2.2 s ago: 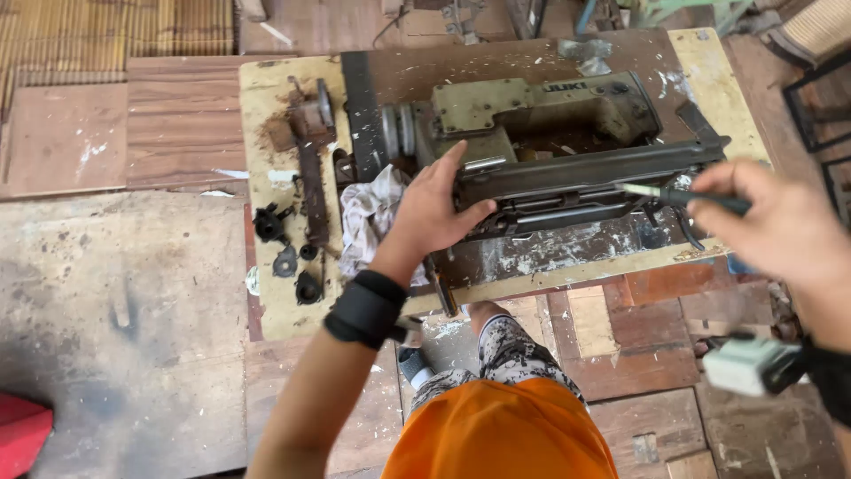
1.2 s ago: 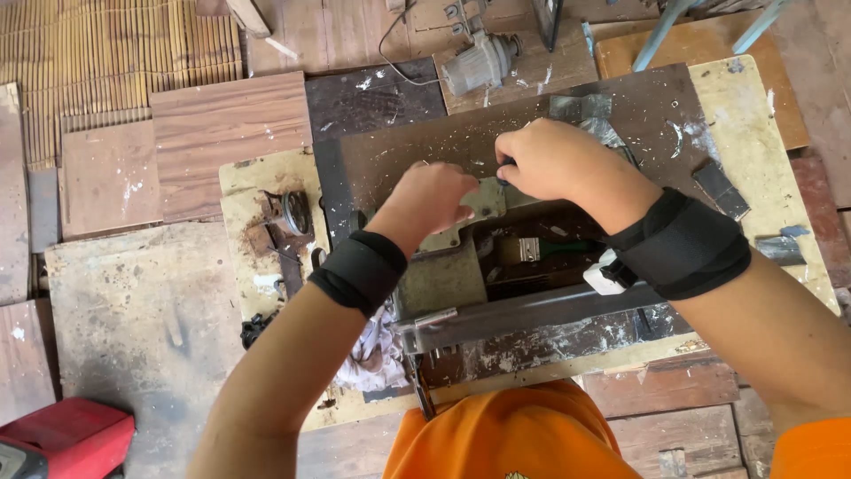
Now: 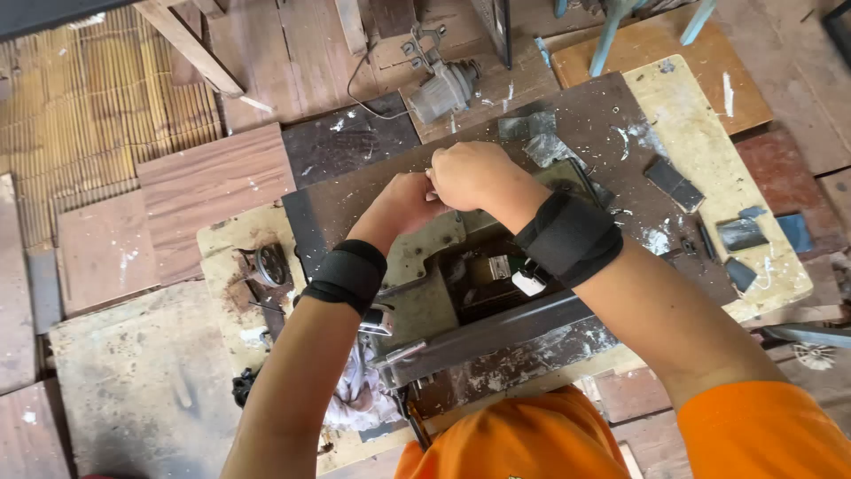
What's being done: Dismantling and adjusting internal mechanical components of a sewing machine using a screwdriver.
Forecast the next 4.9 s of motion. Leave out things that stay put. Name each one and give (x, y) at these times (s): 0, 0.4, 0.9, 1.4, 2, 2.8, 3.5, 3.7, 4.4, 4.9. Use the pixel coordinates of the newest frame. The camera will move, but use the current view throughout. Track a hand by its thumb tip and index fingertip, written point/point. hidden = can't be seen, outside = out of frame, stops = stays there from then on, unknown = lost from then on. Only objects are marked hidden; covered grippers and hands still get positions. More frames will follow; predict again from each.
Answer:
black-handled screwdriver: (436, 190) (439, 193) (445, 189) (442, 188) (443, 190) (440, 192) (453, 201) (452, 208) stops
left hand: (451, 205)/(444, 193) (452, 203)/(441, 196) (454, 203)/(449, 191) (462, 208)/(446, 190) (461, 206)/(452, 186) (463, 211)/(433, 195) (448, 228)/(446, 210) (448, 227)/(448, 216) stops
right hand: (431, 178)/(449, 173) (438, 184)/(443, 177) (445, 194)/(422, 155) (446, 188)/(452, 177) (439, 183)/(446, 169) (440, 184)/(444, 174) (459, 189)/(449, 181) (457, 195)/(449, 191) (436, 189)/(455, 173) (446, 194)/(447, 183)

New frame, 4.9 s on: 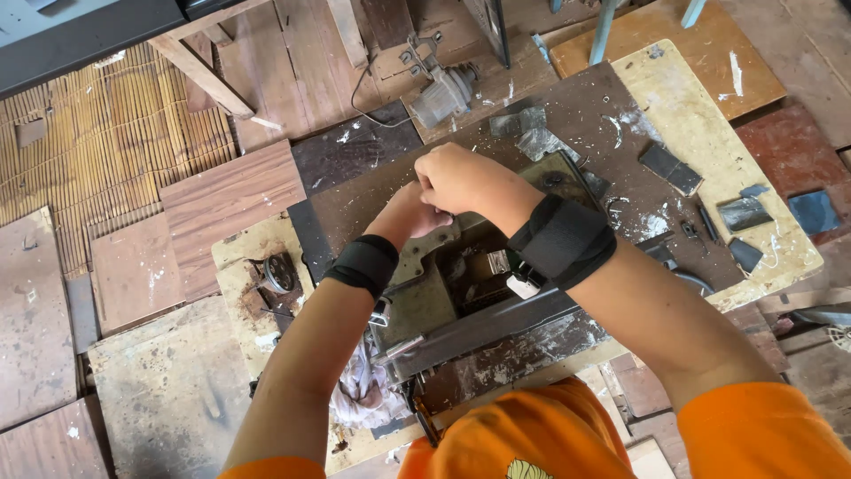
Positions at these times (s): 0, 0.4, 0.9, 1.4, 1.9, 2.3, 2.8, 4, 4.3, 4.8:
black-handled screwdriver: (439, 210) (446, 210) hidden hidden hidden hidden hidden (503, 247) (506, 240) (565, 217)
left hand: (447, 222)/(441, 215) (446, 222)/(444, 217) (438, 217)/(443, 210) (455, 214)/(442, 203) (438, 209)/(447, 201) (444, 212)/(447, 209) (448, 222)/(445, 209) (316, 222)/(319, 214) (327, 243)/(324, 236) (409, 282)/(406, 273)
right hand: (431, 194)/(431, 184) (439, 182)/(443, 175) (479, 178)/(492, 177) (519, 222)/(529, 225) (520, 229)/(531, 236) (518, 231)/(529, 239) (519, 231)/(530, 239) (509, 241)/(518, 243) (505, 235)/(517, 234) (545, 216)/(563, 208)

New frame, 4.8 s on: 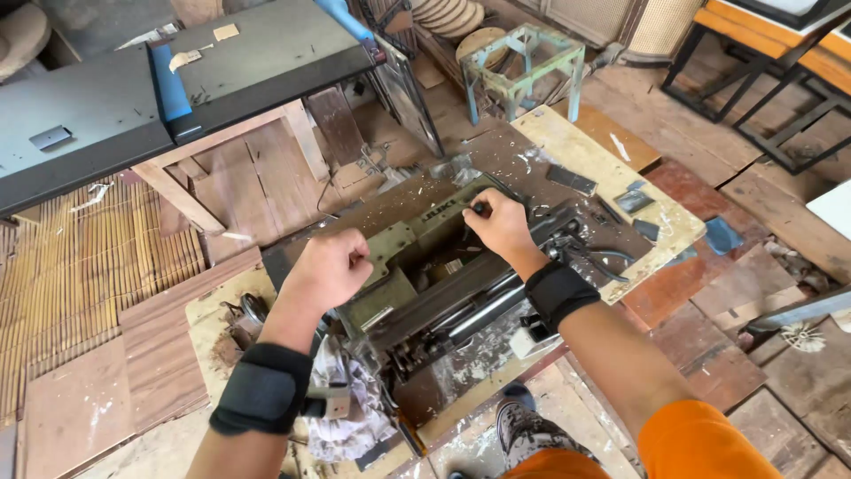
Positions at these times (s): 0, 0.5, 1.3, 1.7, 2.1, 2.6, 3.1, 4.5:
black-handled screwdriver: (479, 209) (529, 156) (513, 173) (490, 187) (480, 189) (481, 191) hidden hidden
dark rectangular sharpening stone: (570, 178) (570, 178) (570, 178) hidden hidden hidden hidden (515, 181)
left hand: (363, 257)/(360, 251) (471, 177)/(468, 175) (503, 180)/(486, 186) (458, 214)/(447, 223) (457, 215)/(447, 230) stops
right hand: (464, 211)/(476, 204) (523, 159)/(517, 152) (513, 181)/(512, 177) (496, 194)/(491, 192) (488, 194)/(481, 188) (481, 199)/(480, 188) (495, 200)/(478, 197) (521, 186)/(502, 177)

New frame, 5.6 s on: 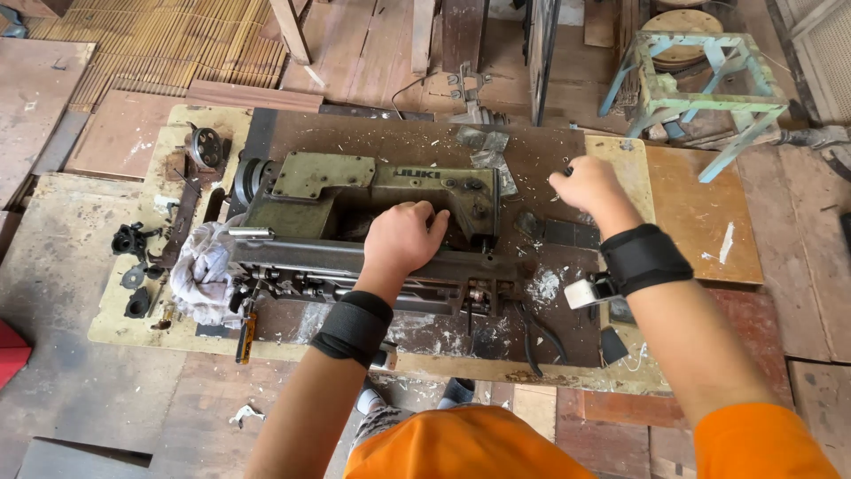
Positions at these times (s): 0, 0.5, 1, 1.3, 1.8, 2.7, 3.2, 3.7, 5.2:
black-handled screwdriver: (564, 180) (543, 216) (553, 205) (559, 198) (529, 116) (403, 122) (424, 143) (424, 160) (409, 152)
left hand: (444, 212)/(426, 224) (441, 212)/(422, 228) (440, 215)/(423, 228) (442, 218)/(424, 230) (422, 222)/(413, 219) (391, 177)/(399, 166) (412, 186)/(418, 187) (418, 191)/(419, 196) (420, 176)/(417, 177)
right hand: (554, 180)/(569, 181) (547, 225)/(541, 207) (544, 219)/(550, 208) (550, 206)/(561, 198) (511, 108)/(517, 126) (384, 122)/(399, 125) (396, 120)/(418, 123) (406, 124)/(424, 127) (401, 122)/(413, 121)

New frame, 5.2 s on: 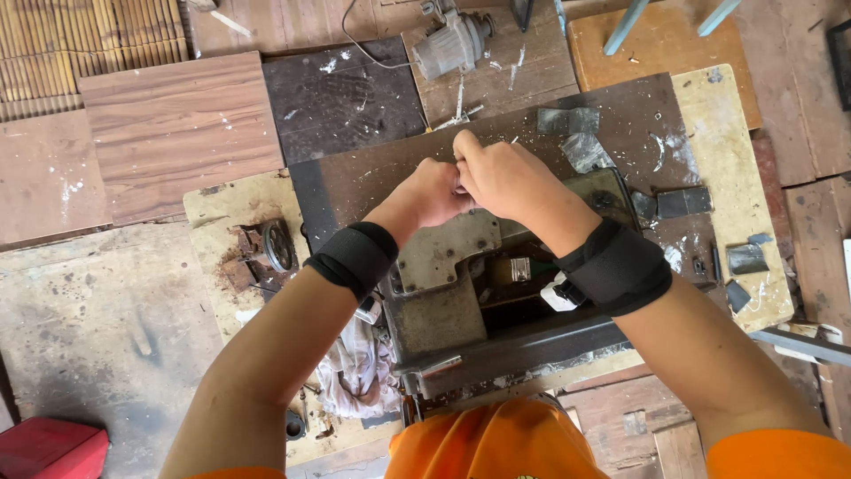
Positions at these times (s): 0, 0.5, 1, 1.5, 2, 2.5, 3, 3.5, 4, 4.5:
black-handled screwdriver: (464, 185) (479, 194) (485, 190) (487, 189) (488, 184) stops
left hand: (480, 205)/(466, 197) (482, 199)/(483, 181) (483, 198)/(482, 179) (490, 203)/(484, 183) (491, 193)/(487, 181) (491, 195)/(486, 182) (491, 194)/(490, 181) stops
right hand: (459, 164)/(469, 155) (481, 181)/(481, 160) (488, 186)/(490, 169) (490, 181)/(487, 174) stops

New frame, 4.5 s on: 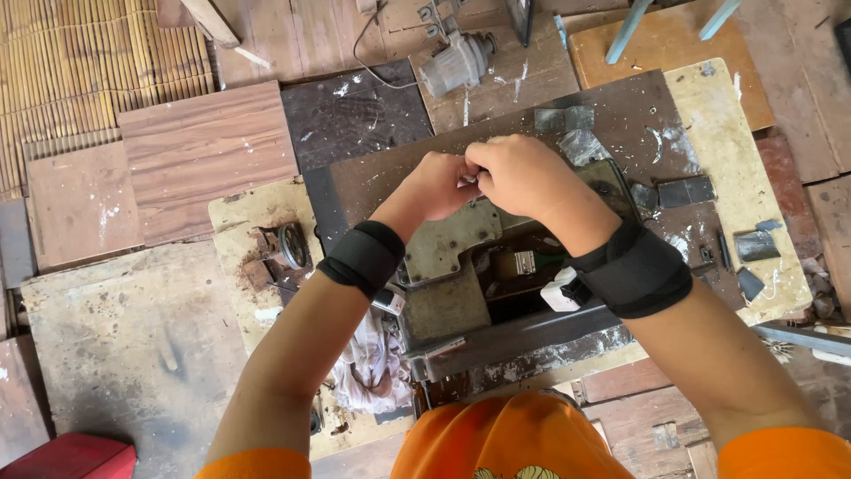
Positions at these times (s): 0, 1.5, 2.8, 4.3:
black-handled screwdriver: (475, 180) (471, 180) (486, 176) (453, 176)
left hand: (483, 191)/(484, 179) (491, 205)/(482, 175) (490, 197)/(482, 180) (470, 187)/(451, 175)
right hand: (482, 173)/(480, 169) (467, 183)/(479, 170) (490, 176)/(482, 164) (491, 221)/(499, 208)

